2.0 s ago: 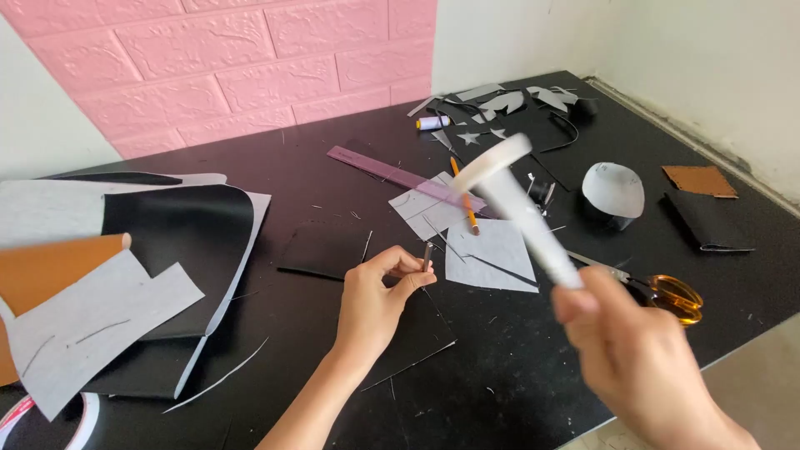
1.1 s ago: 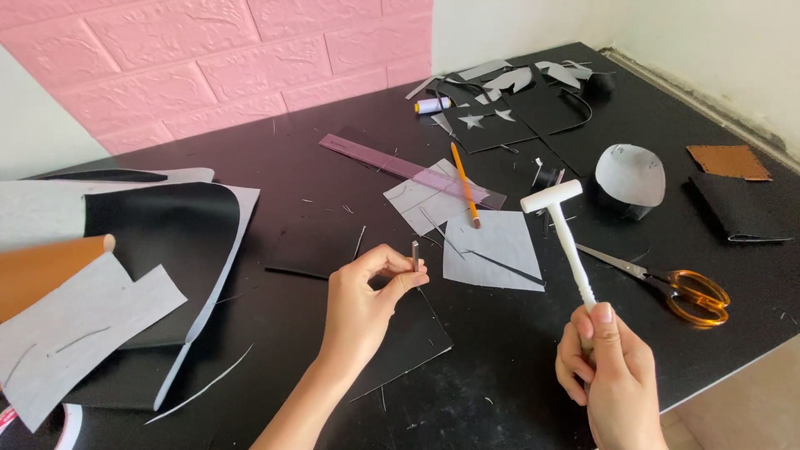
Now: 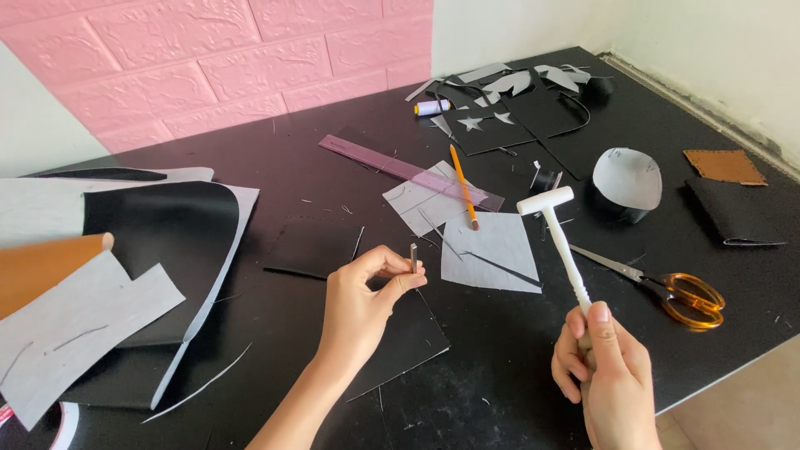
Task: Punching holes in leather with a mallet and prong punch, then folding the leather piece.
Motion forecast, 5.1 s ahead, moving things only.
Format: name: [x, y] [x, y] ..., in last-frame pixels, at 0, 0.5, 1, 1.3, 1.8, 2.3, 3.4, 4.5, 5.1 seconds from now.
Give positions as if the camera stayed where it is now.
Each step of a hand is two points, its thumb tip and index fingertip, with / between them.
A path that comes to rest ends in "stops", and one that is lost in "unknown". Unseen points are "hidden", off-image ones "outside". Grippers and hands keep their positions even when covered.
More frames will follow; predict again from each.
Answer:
white mallet: [566, 252] [562, 254] [555, 254] [553, 255] [517, 270] [483, 286] [499, 223] [500, 193] [490, 234]
metal prong punch: [414, 259] [412, 260] [412, 260] [412, 261] [406, 265] [400, 272] [396, 270] [400, 267] [401, 265]
left hand: [424, 275]/[416, 280] [424, 276]/[416, 281] [424, 276]/[417, 280] [423, 276]/[415, 281] [416, 283]/[403, 291] [410, 286]/[403, 288] [401, 279]/[396, 286] [402, 279]/[400, 286] [408, 279]/[402, 281]
right hand: [598, 299]/[568, 336] [596, 299]/[566, 339] [591, 304]/[558, 340] [590, 303]/[557, 339] [571, 310]/[550, 351] [527, 344]/[528, 384] [576, 270]/[593, 328] [596, 289]/[567, 304] [564, 276]/[573, 321]

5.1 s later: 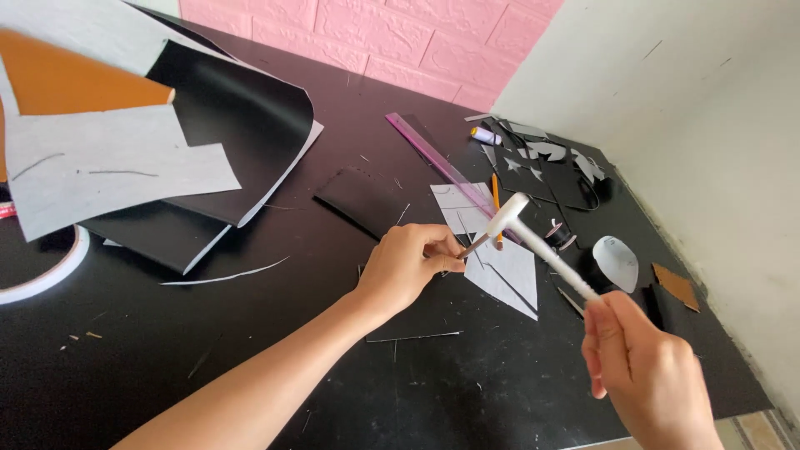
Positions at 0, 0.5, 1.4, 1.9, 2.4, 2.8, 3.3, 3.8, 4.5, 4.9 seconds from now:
white mallet: [550, 257] [557, 260] [410, 327] [407, 332] [381, 350] [336, 338] [337, 343] [352, 330] stops
metal prong punch: [466, 251] [469, 251] [465, 248] [449, 228] [446, 229] stops
left hand: [466, 265]/[461, 265] [467, 266]/[460, 269] [469, 264]/[465, 263] [460, 238]/[456, 238] [458, 239]/[454, 241] [457, 245]/[453, 247] stops
right hand: [603, 311]/[593, 348] [610, 316]/[607, 359] [462, 344]/[455, 373] [453, 343]/[461, 373] [471, 351]/[451, 377] [435, 356]/[431, 320] [442, 356]/[431, 325] [457, 338]/[441, 315] stops

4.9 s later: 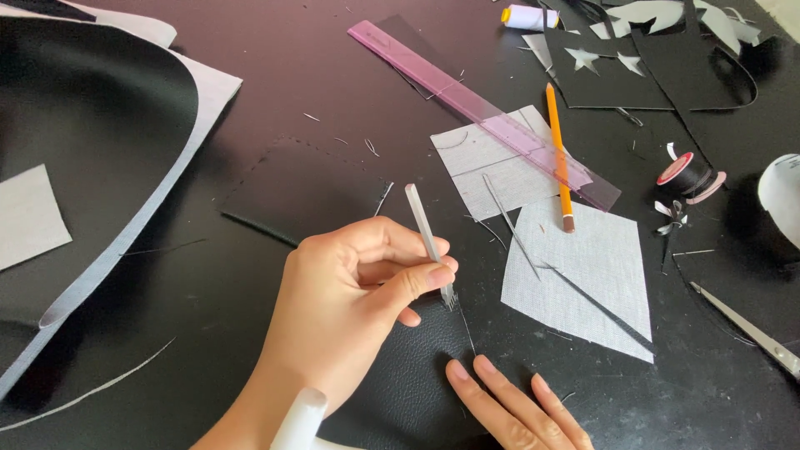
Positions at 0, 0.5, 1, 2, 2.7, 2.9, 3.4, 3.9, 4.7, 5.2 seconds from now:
white mallet: [304, 425] [306, 428] [306, 432] [774, 393] [644, 338] [786, 271] [697, 378] outside [394, 435] outside
metal prong punch: [430, 246] [442, 250] [466, 261] [479, 289] [479, 317] [486, 313] [481, 326] [466, 304] [392, 220] [433, 308]
left hand: [452, 266]/[446, 265] [463, 275]/[452, 282] [475, 287]/[465, 294] [484, 325]/[472, 328] [487, 351]/[476, 343] [489, 350]/[476, 348] [486, 360]/[476, 361] [479, 337]/[466, 335] [426, 249]/[416, 247] [459, 344]/[453, 327]
right hand: [495, 411]/[460, 363] [501, 413]/[460, 365] [508, 425]/[455, 365] outside outside outside outside outside outside outside

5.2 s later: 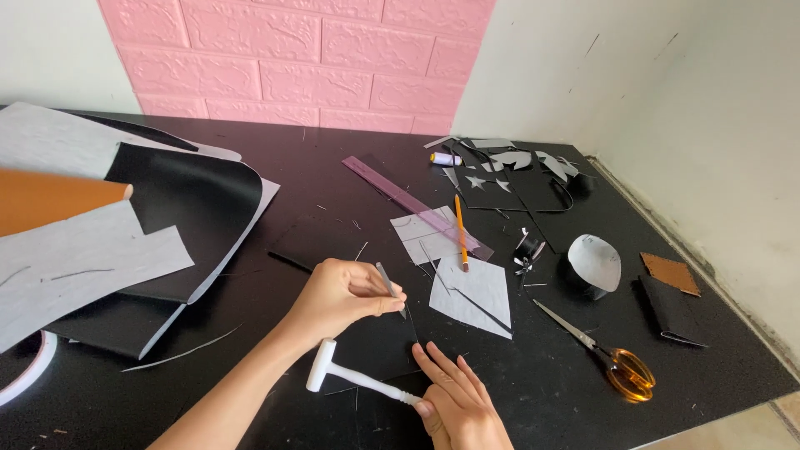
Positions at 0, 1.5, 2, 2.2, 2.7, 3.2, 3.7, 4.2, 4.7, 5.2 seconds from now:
metal prong punch: [391, 290] [389, 283] [388, 282] [389, 283] [388, 284] [388, 284] [391, 284] [404, 290] stops
right hand: [419, 400]/[425, 417] [417, 398]/[422, 421] [417, 398]/[421, 422] [417, 398]/[422, 421] [417, 398]/[421, 425] [417, 397]/[420, 423] [417, 397]/[422, 427] [426, 403]/[425, 435] [420, 409]/[411, 418] [423, 411]/[412, 413]

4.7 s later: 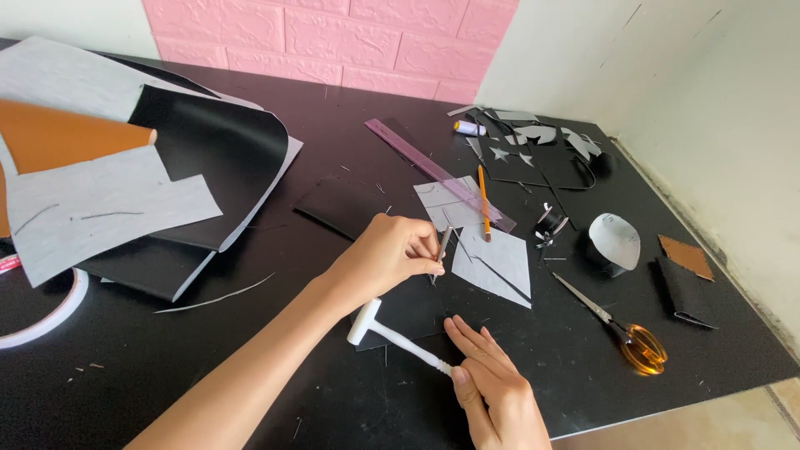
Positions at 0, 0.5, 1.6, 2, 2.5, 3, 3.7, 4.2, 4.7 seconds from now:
white mallet: [402, 341] [406, 342] [557, 291] [566, 260] [524, 271] [522, 272] [526, 268] [578, 227] [547, 249]
right hand: [452, 365]/[438, 374] [456, 367]/[440, 369] [575, 344]/[561, 392] [569, 312]/[571, 371] [564, 316]/[555, 368] [556, 320]/[538, 355] [573, 319]/[554, 356] [617, 293]/[588, 330] [609, 300]/[593, 334]

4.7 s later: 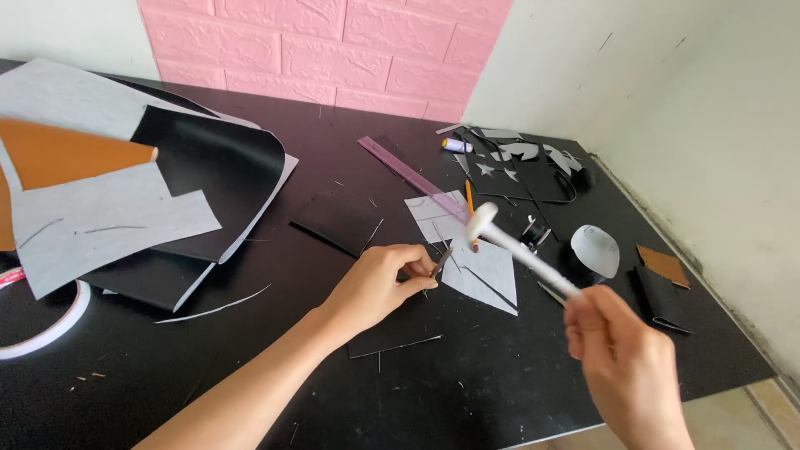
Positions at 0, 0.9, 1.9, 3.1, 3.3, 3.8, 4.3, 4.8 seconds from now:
white mallet: [526, 257] [547, 245] [517, 264] [503, 262] [521, 258] [365, 359] [367, 357] [375, 351]
metal prong punch: [440, 265] [440, 267] [440, 267] [440, 268] [441, 265] [431, 261] [419, 246] [402, 231]
left hand: [435, 286]/[431, 281] [436, 287]/[429, 281] [438, 287]/[431, 283] [438, 286]/[432, 282] [440, 285]/[433, 283] [437, 279]/[435, 276] [427, 261]/[426, 257] [416, 244]/[413, 246]
right hand: [583, 303]/[570, 335] [595, 299]/[570, 335] [568, 323]/[556, 337] [570, 304]/[557, 320] [549, 311]/[522, 335] [415, 369]/[422, 379] [418, 367]/[430, 388] [429, 367]/[431, 390]

